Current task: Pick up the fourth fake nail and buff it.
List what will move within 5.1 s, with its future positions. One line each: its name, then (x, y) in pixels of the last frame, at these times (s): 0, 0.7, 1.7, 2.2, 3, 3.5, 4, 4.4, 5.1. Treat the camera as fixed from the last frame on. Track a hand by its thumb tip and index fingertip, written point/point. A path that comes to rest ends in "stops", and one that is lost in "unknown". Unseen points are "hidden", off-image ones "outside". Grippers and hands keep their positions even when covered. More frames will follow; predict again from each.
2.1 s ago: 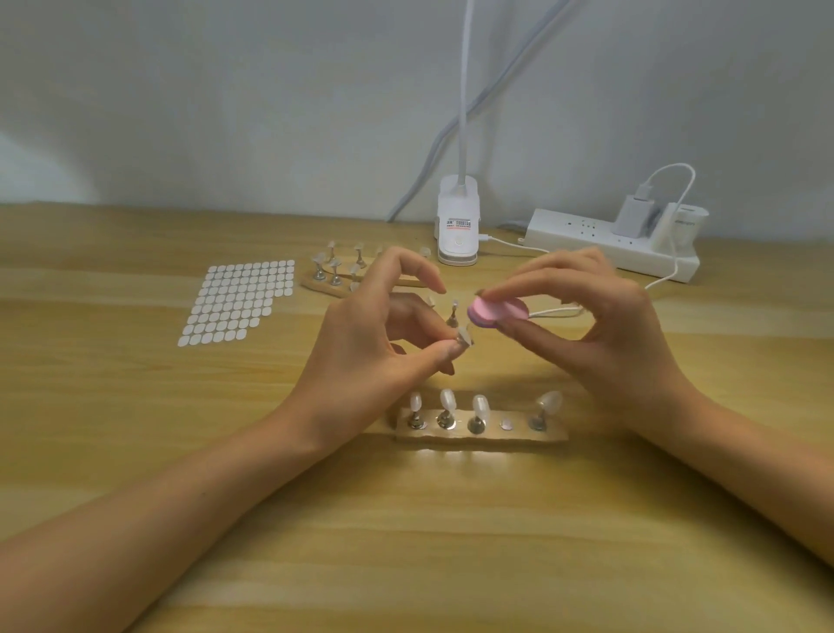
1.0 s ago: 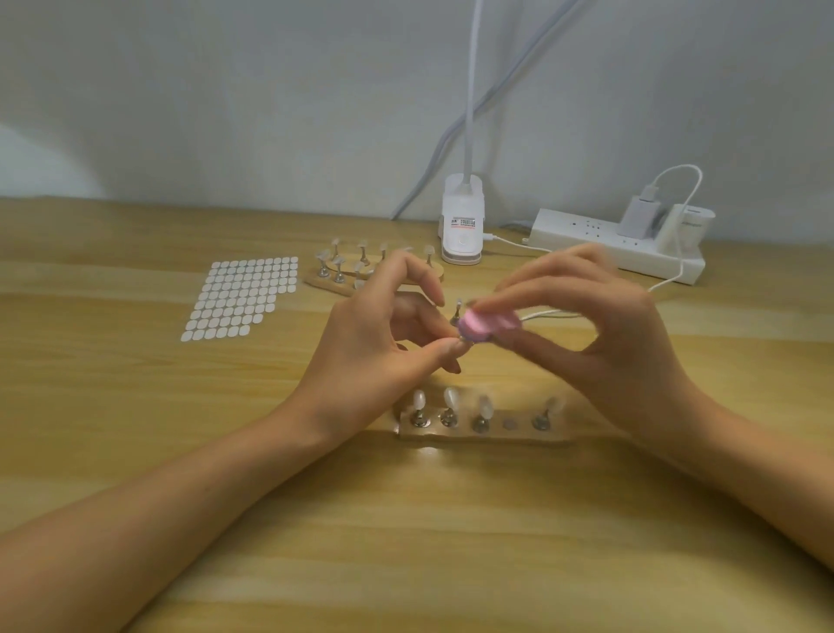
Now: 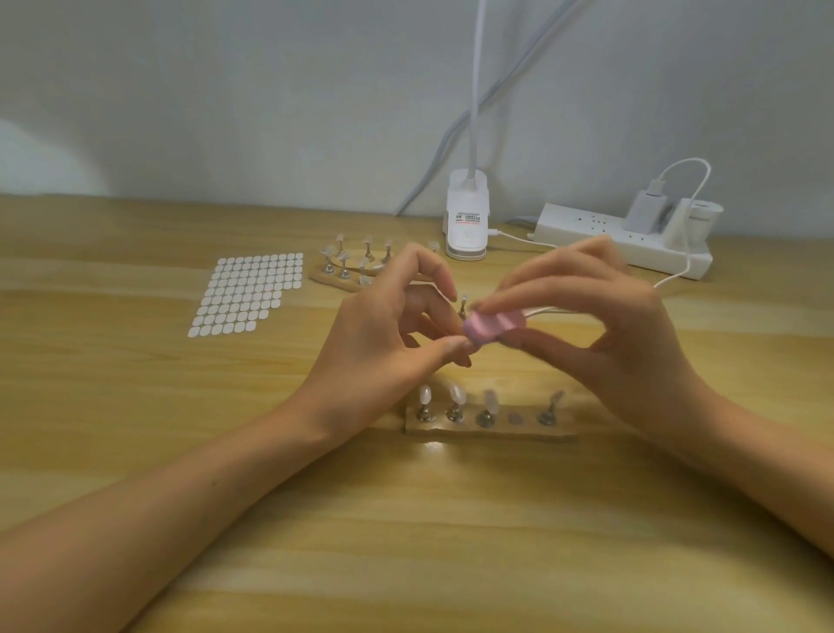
pink oval nail buffer: (494, 325) (505, 307) (497, 320) (492, 331) (488, 325) (489, 321) (485, 333) (512, 296) (512, 301)
fake nail on metal peg: (470, 343) (472, 334) (472, 340) hidden hidden (472, 338) (473, 333) (474, 330) (463, 321)
left hand: (474, 342)/(446, 300) (470, 340)/(441, 302) (475, 342)/(449, 301) (479, 343)/(452, 304) (478, 340)/(449, 298) (480, 338)/(451, 297) (481, 336)/(448, 293) (475, 334)/(448, 289) (477, 327)/(449, 257)
right hand: (496, 331)/(485, 299) (502, 320)/(493, 290) (496, 330)/(484, 304) (494, 338)/(480, 307) (496, 329)/(486, 301) (496, 324)/(487, 300) (492, 336)/(481, 303) (510, 309)/(505, 282) (514, 310)/(508, 290)

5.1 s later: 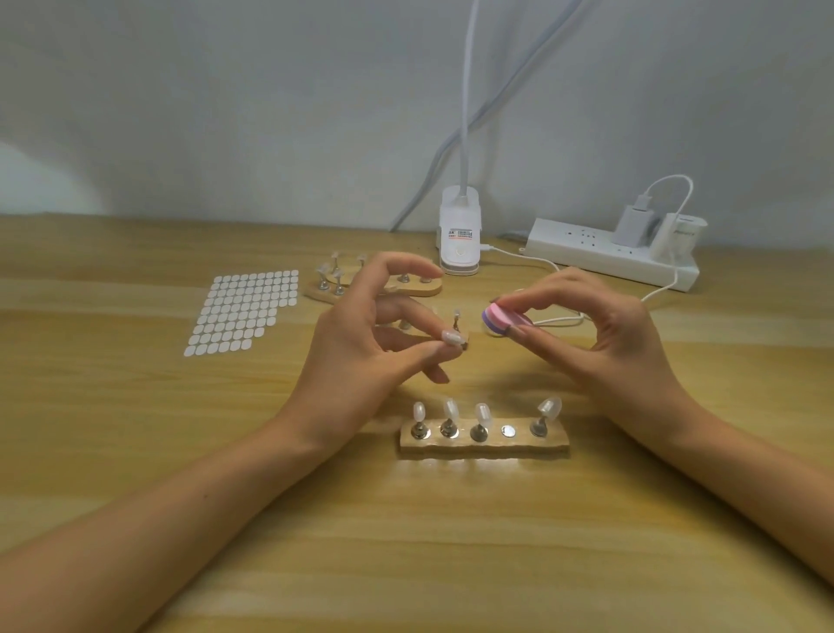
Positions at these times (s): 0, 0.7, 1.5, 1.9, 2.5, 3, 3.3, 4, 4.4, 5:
pink oval nail buffer: (503, 318) (494, 330) (477, 344) (475, 353) (493, 331) (486, 339) (474, 353) (472, 356) (479, 347) (481, 338)
fake nail on metal peg: (455, 339) (458, 345) hidden hidden (466, 347) (463, 355) hidden hidden hidden (465, 352)
left hand: (468, 345)/(441, 276) (469, 351)/(442, 276) (465, 351)/(459, 281) (477, 351)/(463, 278) (463, 352)/(459, 280) (468, 353)/(465, 282) (480, 352)/(464, 282) (485, 349)/(466, 282) (483, 351)/(465, 277) (487, 350)/(463, 270)
right hand: (505, 327)/(499, 307) (496, 341)/(485, 309) (485, 351)/(470, 321) (482, 355)/(468, 324) (492, 336)/(481, 307) (487, 348)/(475, 317) (482, 356)/(469, 326) (480, 355)/(467, 326) (482, 352)/(470, 323) (487, 347)/(475, 318)

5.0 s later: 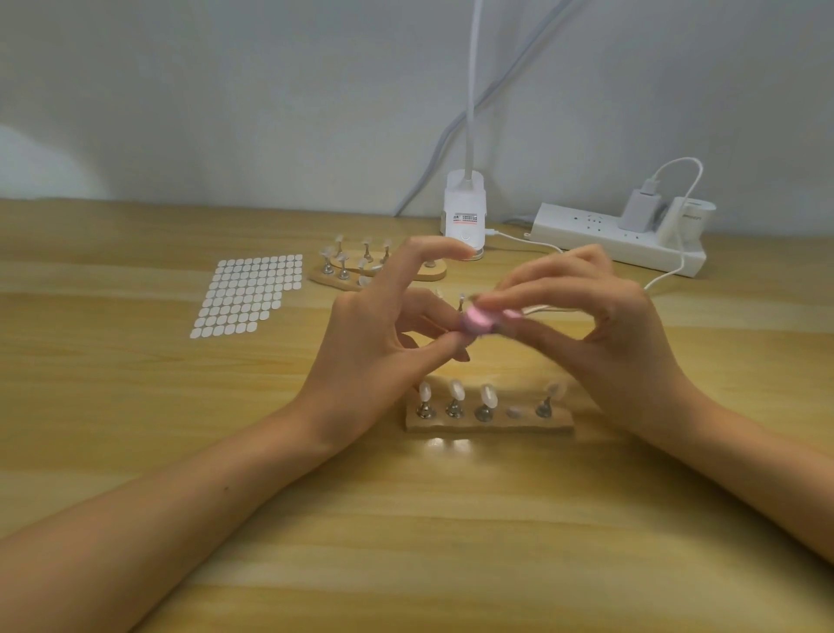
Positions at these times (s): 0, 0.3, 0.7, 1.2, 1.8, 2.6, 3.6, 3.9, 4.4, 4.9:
left hand: (492, 331)/(470, 251) (480, 334)/(469, 253) (488, 331)/(471, 255) (478, 330)/(469, 256) (485, 329)/(467, 258) (481, 332)/(470, 224) (488, 331)/(463, 243) (492, 327)/(464, 249) (484, 328)/(462, 254) (481, 328)/(461, 256)

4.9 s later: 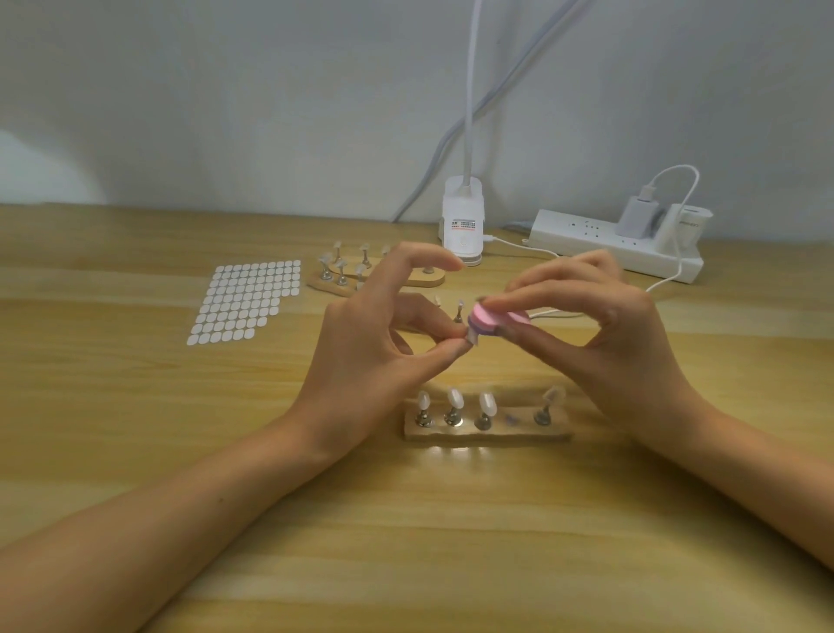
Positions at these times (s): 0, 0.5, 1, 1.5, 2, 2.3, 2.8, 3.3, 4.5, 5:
pink oval nail buffer: (495, 317) (493, 322) (488, 330) (482, 340) (472, 353) (489, 326) (496, 318) (493, 325) (486, 335) (479, 344)
right hand: (495, 330)/(483, 299) (494, 332)/(482, 304) (490, 338)/(477, 310) (487, 343)/(474, 313) (479, 352)/(467, 321) (487, 335)/(478, 308) (490, 331)/(480, 309) (493, 337)/(481, 305) (487, 340)/(475, 309) (482, 346)/(474, 312)

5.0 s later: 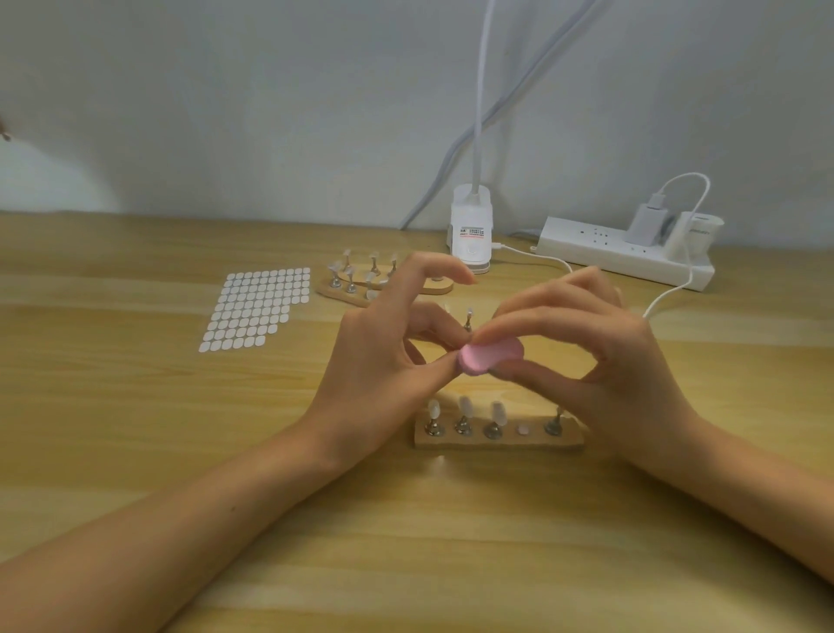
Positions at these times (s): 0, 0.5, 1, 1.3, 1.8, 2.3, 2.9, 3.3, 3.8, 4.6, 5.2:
pink oval nail buffer: (490, 354) (499, 345) (503, 340) (510, 332) (518, 313) (489, 357) (502, 332) (488, 361) (492, 347) (506, 345) (512, 340)
left hand: (501, 346)/(471, 276) (497, 344)/(464, 293) (491, 349)/(453, 307) (496, 347)/(457, 307) (496, 351)/(456, 311) (508, 351)/(455, 313) (503, 351)/(453, 314) (504, 352)/(455, 313) (495, 353)/(452, 312) (490, 353)/(452, 318) (484, 354)/(452, 317)
right hand: (493, 355)/(485, 321) (494, 352)/(490, 318) (501, 351)/(490, 321) (503, 344)/(495, 315) (516, 321)/(505, 287) (492, 355)/(482, 326) (501, 346)/(488, 317) (490, 363)/(479, 336) (494, 354)/(483, 327) (496, 352)/(489, 328) (500, 351)/(491, 324)

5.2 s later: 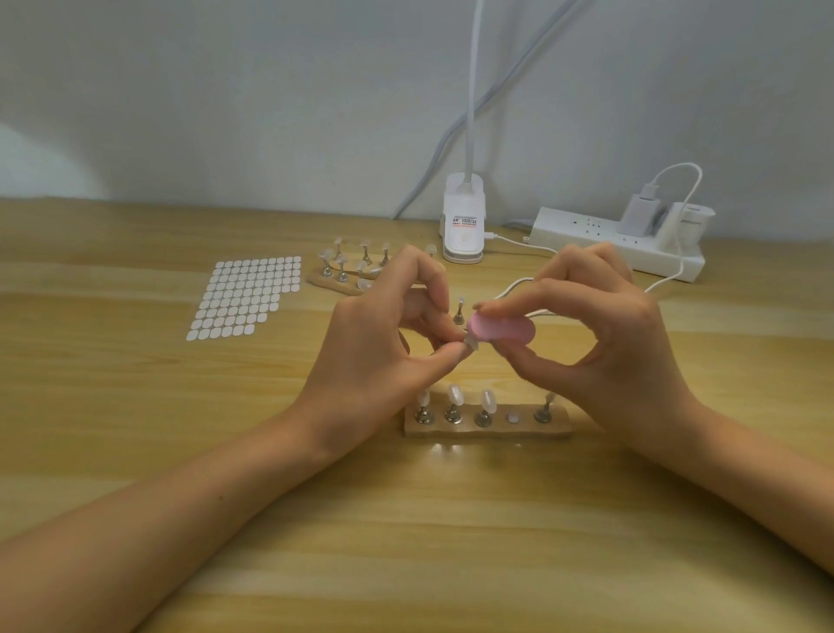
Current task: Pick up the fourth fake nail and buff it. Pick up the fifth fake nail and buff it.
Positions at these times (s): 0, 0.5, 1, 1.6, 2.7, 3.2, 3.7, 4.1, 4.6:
pink oval nail buffer: (502, 328) (493, 339) (504, 314) (490, 320) (516, 297) (521, 302) (530, 295) (551, 280) (529, 292)
fake nail on metal peg: (470, 343) (464, 350) (467, 328) (472, 344) (530, 417) (522, 410) stops
fake nail on metal peg: (545, 409) (545, 409) (545, 409) (545, 409) (545, 409) (545, 409) (545, 401) (544, 395) (531, 335)
left hand: (474, 341)/(442, 305) (484, 339)/(444, 304) (479, 331)/(440, 296) (489, 339)/(445, 299) (526, 410)/(591, 317) unknown
right hand: (490, 338)/(481, 311) (485, 342)/(479, 318) (494, 324)/(491, 298) (488, 324)/(484, 301) (517, 306)/(514, 297) (519, 302)/(517, 296) (522, 293)/(523, 289) (551, 280)/(545, 270) (531, 291)/(523, 274)

